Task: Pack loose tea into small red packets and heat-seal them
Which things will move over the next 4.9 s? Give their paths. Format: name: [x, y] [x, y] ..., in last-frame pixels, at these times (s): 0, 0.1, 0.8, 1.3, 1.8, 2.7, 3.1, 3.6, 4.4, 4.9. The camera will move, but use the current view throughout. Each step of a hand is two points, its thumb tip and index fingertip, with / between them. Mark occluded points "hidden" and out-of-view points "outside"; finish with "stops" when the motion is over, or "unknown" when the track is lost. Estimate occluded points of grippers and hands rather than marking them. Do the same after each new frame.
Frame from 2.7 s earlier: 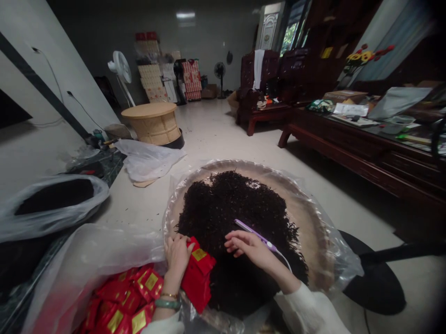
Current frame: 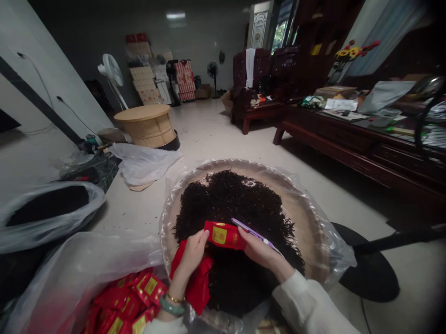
red tea packet with gold label: [224, 236] [224, 235] [199, 230] [200, 230] [202, 230] [210, 232] [213, 237] [220, 235] [217, 238] [204, 237]
handful of dark tea leaves: hidden hidden hidden hidden hidden [243, 229] [243, 228] [229, 219] hidden hidden
left hand: [209, 231]/[212, 233] [217, 241]/[213, 225] [198, 237]/[195, 221] [199, 237]/[194, 222] [202, 236]/[197, 221] [213, 238]/[205, 218] [215, 241]/[213, 225] [218, 243]/[218, 226] [215, 241]/[213, 226] [206, 238]/[198, 223]
right hand: [237, 225]/[219, 235] [235, 225]/[218, 236] [214, 267]/[211, 240] [224, 265]/[220, 250] [212, 261]/[207, 249] [242, 214]/[236, 214] [253, 210]/[238, 212] [241, 203]/[227, 207] [217, 237]/[213, 232] [224, 284]/[212, 252]

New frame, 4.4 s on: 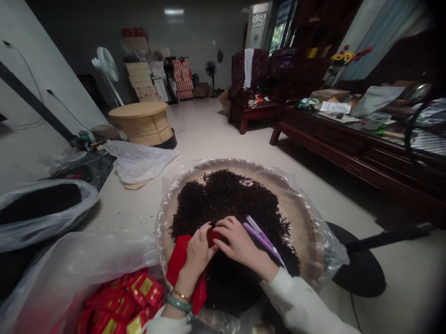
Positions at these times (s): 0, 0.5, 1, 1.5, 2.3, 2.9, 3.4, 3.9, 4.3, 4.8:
red tea packet with gold label: [215, 238] [202, 237] [203, 238] [205, 238] [211, 236] [216, 246] [217, 250] [226, 260] [227, 253] [222, 253]
left hand: [212, 241]/[210, 226] [204, 238]/[196, 223] [205, 240]/[196, 225] [208, 241]/[199, 224] [212, 241]/[208, 225] [220, 247]/[209, 223] [225, 252]/[221, 238] [234, 272]/[231, 249] [234, 270]/[231, 251] [228, 251]/[226, 244]
right hand: [215, 237]/[211, 232] [221, 284]/[209, 252] [221, 257]/[220, 256] [230, 250]/[223, 249] [219, 228]/[210, 221] [222, 229]/[217, 229] [219, 229]/[219, 227] [217, 231]/[226, 238] [219, 225]/[231, 238] [220, 222]/[223, 224]

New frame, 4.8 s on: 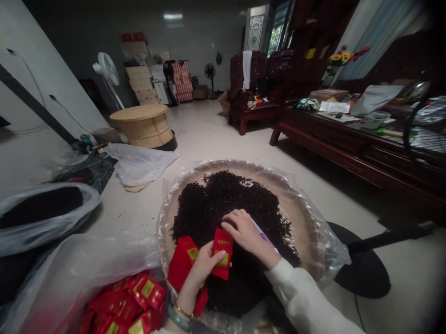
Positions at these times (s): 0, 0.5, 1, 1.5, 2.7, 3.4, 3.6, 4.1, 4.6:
red tea packet with gold label: [222, 253] [226, 264] [222, 255] [221, 257] [226, 264] [225, 271] [226, 273] stops
purple heat sealer: [263, 236] [263, 236] [255, 232] [258, 234] [236, 241] [235, 243] stops
left hand: [228, 251]/[226, 244] [221, 240]/[226, 245] [230, 249]/[227, 243] [231, 255]/[226, 246] [236, 259]/[231, 250] [232, 252]/[232, 244] [241, 266]/[234, 255] [223, 242]/[231, 239] [222, 241]/[231, 240]
right hand: [220, 222]/[223, 224] [216, 233]/[229, 243] [251, 235]/[253, 224] [256, 238]/[258, 230] [233, 245]/[234, 248] [232, 247]/[230, 250] [232, 249]/[232, 250] [230, 252]/[222, 242] [229, 254]/[220, 242]

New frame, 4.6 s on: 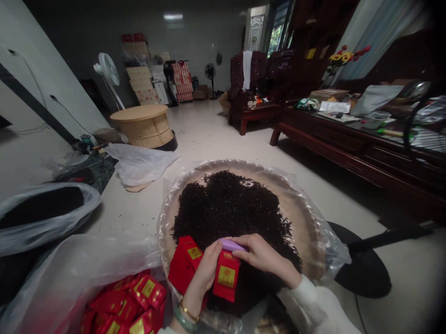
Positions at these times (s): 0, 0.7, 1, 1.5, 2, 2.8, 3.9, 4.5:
red tea packet with gold label: [226, 275] [227, 276] [227, 276] [225, 272] [228, 276] [147, 278] hidden hidden
red tea packet with gold label: [192, 252] [192, 252] [192, 252] hidden hidden [190, 252] [221, 298] [206, 304]
purple heat sealer: [236, 246] [237, 246] [237, 246] [240, 233] [251, 236] stops
left hand: [223, 241]/[232, 240] [223, 240]/[232, 240] [223, 241]/[232, 241] [222, 241]/[230, 246] [227, 244]/[227, 251] [183, 240]/[183, 237] [215, 253]/[216, 261] [226, 274]/[218, 275]
right hand: [230, 253]/[221, 241] [231, 253]/[221, 242] [231, 253]/[221, 242] [237, 239]/[235, 226] [228, 245]/[234, 252] [206, 261]/[194, 258] [209, 272]/[199, 251] [213, 297]/[220, 283]

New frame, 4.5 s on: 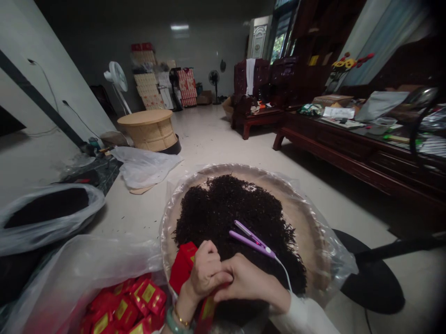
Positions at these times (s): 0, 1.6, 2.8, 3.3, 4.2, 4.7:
red tea packet with gold label: [208, 309] [209, 244] [198, 236] [198, 238] [221, 236] [217, 237]
handful of dark tea leaves: hidden hidden hidden [224, 229] [233, 222] hidden
left hand: [227, 279]/[219, 280] [203, 252]/[207, 233] [202, 238]/[193, 228] [202, 240]/[194, 230] [219, 244]/[216, 227] [219, 241]/[210, 226]
right hand: [214, 304]/[221, 289] [221, 222]/[207, 242] [211, 236]/[206, 228] [217, 234]/[214, 228] [251, 209]/[231, 206] [231, 228]/[224, 215]

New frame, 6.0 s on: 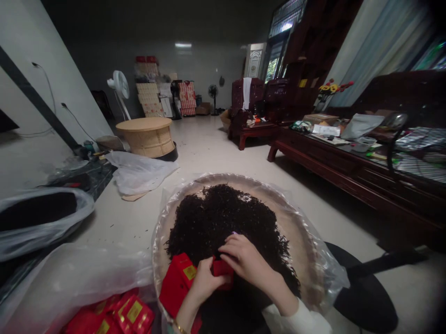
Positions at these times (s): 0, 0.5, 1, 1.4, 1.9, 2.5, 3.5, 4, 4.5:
red tea packet with gold label: [222, 270] [226, 279] [227, 296] [228, 292] [223, 283] [223, 280] [224, 293] stops
purple heat sealer: [236, 234] [236, 234] [236, 234] [236, 234] [243, 245] [239, 255] [235, 261] stops
left hand: [229, 279]/[226, 269] [228, 285]/[226, 276] [232, 289]/[232, 275] [242, 293]/[236, 281] [222, 258]/[228, 266] [233, 277]/[229, 268] [222, 255]/[231, 257] stops
right hand: [220, 256]/[214, 257] [224, 255]/[221, 261] [216, 265]/[220, 268] [218, 260]/[224, 266] [238, 249]/[239, 236] [239, 267]/[234, 252] [228, 266]/[228, 269] stops

